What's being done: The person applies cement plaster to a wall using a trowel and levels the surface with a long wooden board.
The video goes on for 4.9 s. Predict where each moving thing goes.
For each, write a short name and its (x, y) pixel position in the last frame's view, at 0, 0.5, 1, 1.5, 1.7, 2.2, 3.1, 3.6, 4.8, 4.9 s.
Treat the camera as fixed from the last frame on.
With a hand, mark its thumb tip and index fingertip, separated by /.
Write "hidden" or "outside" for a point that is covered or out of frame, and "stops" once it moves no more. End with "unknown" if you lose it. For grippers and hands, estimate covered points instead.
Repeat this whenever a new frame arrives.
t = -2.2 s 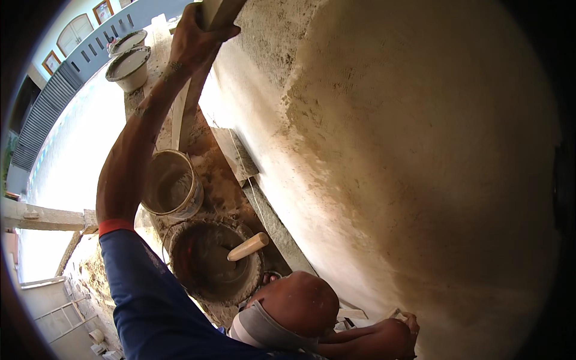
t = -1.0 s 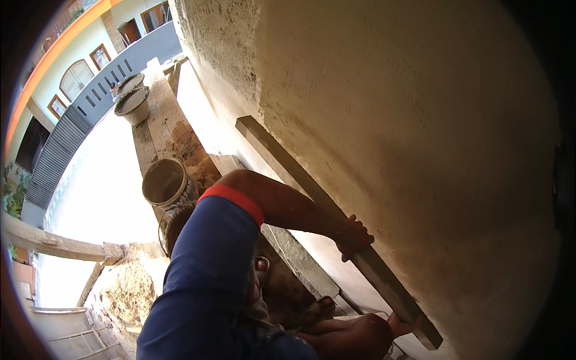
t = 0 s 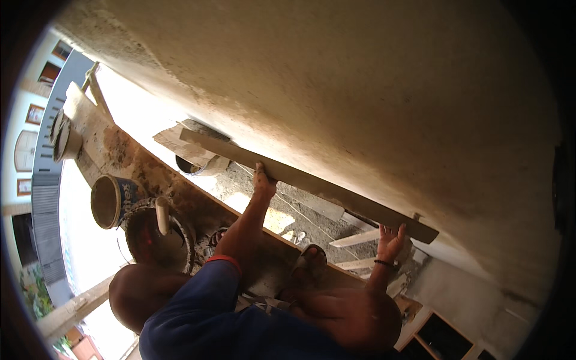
long wooden board: (311, 184) (312, 152) (286, 135) (272, 124) (298, 139) (279, 110) (307, 146) (266, 103) (266, 97) (269, 78)
left hand: (255, 160)/(261, 158) (279, 134)/(278, 141) (268, 119)/(257, 120) (247, 113)/(236, 107) (266, 122)/(265, 129) (230, 87)/(230, 98) (280, 130)/(276, 135) (225, 80)/(226, 94) (235, 77)/(239, 89) (227, 57)/(225, 72)
right hand: (403, 224)/(398, 215) (402, 205)/(396, 200) (396, 193)/(388, 187) (389, 184)/(381, 178) (398, 196)/(391, 191) (391, 181)/(384, 174) (401, 198)/(394, 192) (393, 175)/(383, 170) (393, 181)/(384, 173) (396, 178)/(387, 169)

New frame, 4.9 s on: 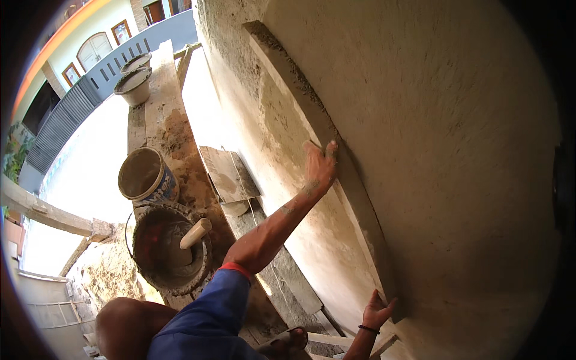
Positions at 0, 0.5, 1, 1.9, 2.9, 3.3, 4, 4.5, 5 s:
long wooden board: (347, 175) (365, 171) (330, 232) (328, 219) (327, 212) (330, 235) (361, 175) (329, 229) (329, 254)
left hand: (332, 140)/(318, 149) (351, 131)/(328, 133) (317, 203)/(309, 208) (319, 192)/(310, 196) (314, 177)/(303, 184) (322, 213)/(314, 217) (337, 125)/(317, 133) (314, 197)/(305, 203) (322, 234)/(315, 238)
right hand: (398, 298)/(393, 289) (407, 302)/(401, 292) (390, 311)/(386, 304) (389, 309)/(384, 303) (391, 303)/(386, 295) (389, 315)/(385, 308) (414, 300)/(408, 291) (392, 308)/(388, 302) (385, 321)/(379, 317)

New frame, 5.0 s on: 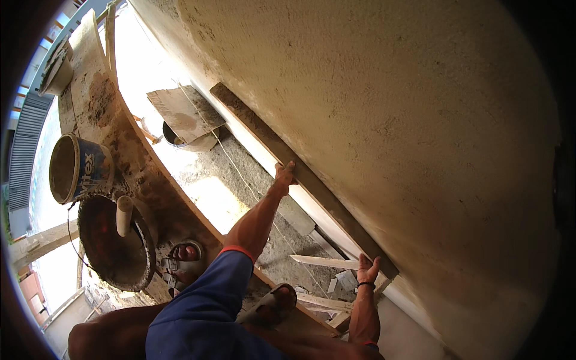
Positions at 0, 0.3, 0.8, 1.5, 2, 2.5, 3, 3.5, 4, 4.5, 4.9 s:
long wooden board: (309, 182) (310, 174) (313, 122) (317, 146) (309, 178) (304, 153) (335, 102) (310, 200) (317, 233) (381, 285) (426, 356)
left hand: (295, 160)/(288, 165) (291, 150)/(283, 155) (269, 81)/(256, 69) (279, 108)/(270, 118) (282, 157)/(277, 147) (278, 123)/(262, 122) (293, 72)/(268, 64) (300, 207)/(285, 190) (298, 215)/(285, 216) (352, 255)/(361, 252) (361, 339)/(352, 343)
right hand: (382, 257)/(375, 251) (381, 256)/(374, 249) (394, 244)/(388, 232) (391, 246)/(386, 237) (374, 242)/(368, 236) (381, 244)/(375, 235) (411, 260)/(405, 247) (402, 307)/(403, 290) (394, 318)/(392, 306) outside/(449, 355) unknown

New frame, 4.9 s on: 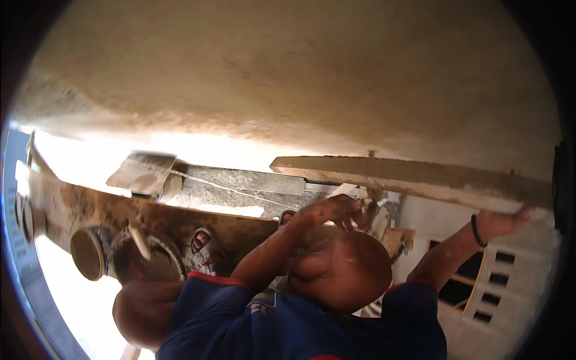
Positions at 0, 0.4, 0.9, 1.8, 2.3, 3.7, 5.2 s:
long wooden board: (432, 180) (465, 214) (493, 252) (500, 207) (480, 229) stops
left hand: (355, 199)/(361, 213) (315, 165)/(320, 141) (312, 153)/(313, 146) (309, 111)/(297, 85) unknown

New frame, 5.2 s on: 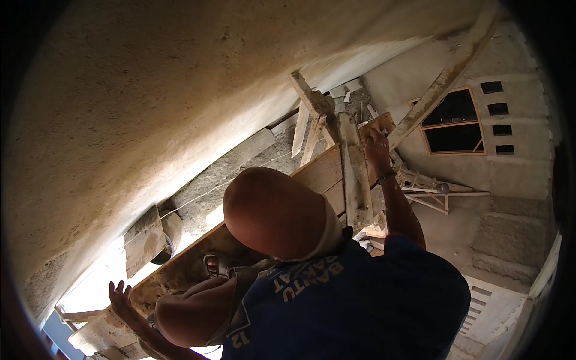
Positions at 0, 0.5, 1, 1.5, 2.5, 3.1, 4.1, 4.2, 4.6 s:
trowel with wooden handle: (183, 312) (183, 312) (183, 312) (164, 307) (164, 290) (181, 278) (129, 297) (62, 261) (133, 296)
black cement-crusted bucket: (168, 347) (168, 347) (194, 325) (180, 326) (174, 322) (174, 315) (182, 326) (177, 323) (175, 321)
left hand: (116, 293)/(110, 282) outside (217, 335)/(208, 336) (202, 338)/(192, 339) (186, 334)/(173, 336) (186, 329)/(172, 333) (203, 342)/(192, 341) (199, 341)/(188, 339) (192, 337)/(178, 337)
right hand: (365, 135)/(362, 134) (343, 139)/(344, 128) (159, 260)/(147, 271) (170, 293)/(164, 296) (166, 279)/(158, 277) (184, 272)/(176, 268) (119, 283)/(116, 272) (70, 247)/(64, 234) (124, 270)/(117, 274)

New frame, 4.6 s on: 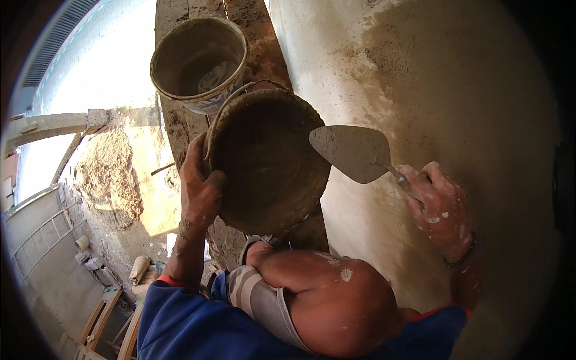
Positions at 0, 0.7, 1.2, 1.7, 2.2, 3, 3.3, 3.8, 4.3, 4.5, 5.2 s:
trowel with wooden handle: (380, 163) (310, 185) (320, 156) (441, 53) (341, 147) (309, 166) (336, 142) (484, 49) (303, 177) (304, 153) hidden
black cement-crusted bucket: (268, 162) (271, 168) (252, 167) (254, 163) (276, 164) (266, 164) (259, 165) (258, 160) (240, 166) (231, 164) hidden
left hand: (221, 174)/(213, 130) (231, 187)/(217, 145) (203, 180)/(193, 142) (206, 182)/(198, 142) (234, 177)/(221, 135) (218, 181)/(207, 139) (205, 182)/(198, 141) (204, 179)/(197, 140) (192, 176)/(188, 143) (186, 172)/(179, 146) (436, 113)/(442, 35)
right hand: (417, 195)/(413, 169) (325, 199)/(324, 184) (361, 183)/(365, 152) (456, 80)/(460, 70) (371, 179)/(362, 156) (332, 186)/(332, 169) (373, 171)/(378, 146) (485, 73)/(488, 68) (285, 196)/(275, 180) (282, 189)/(265, 171) (411, 356)/outside

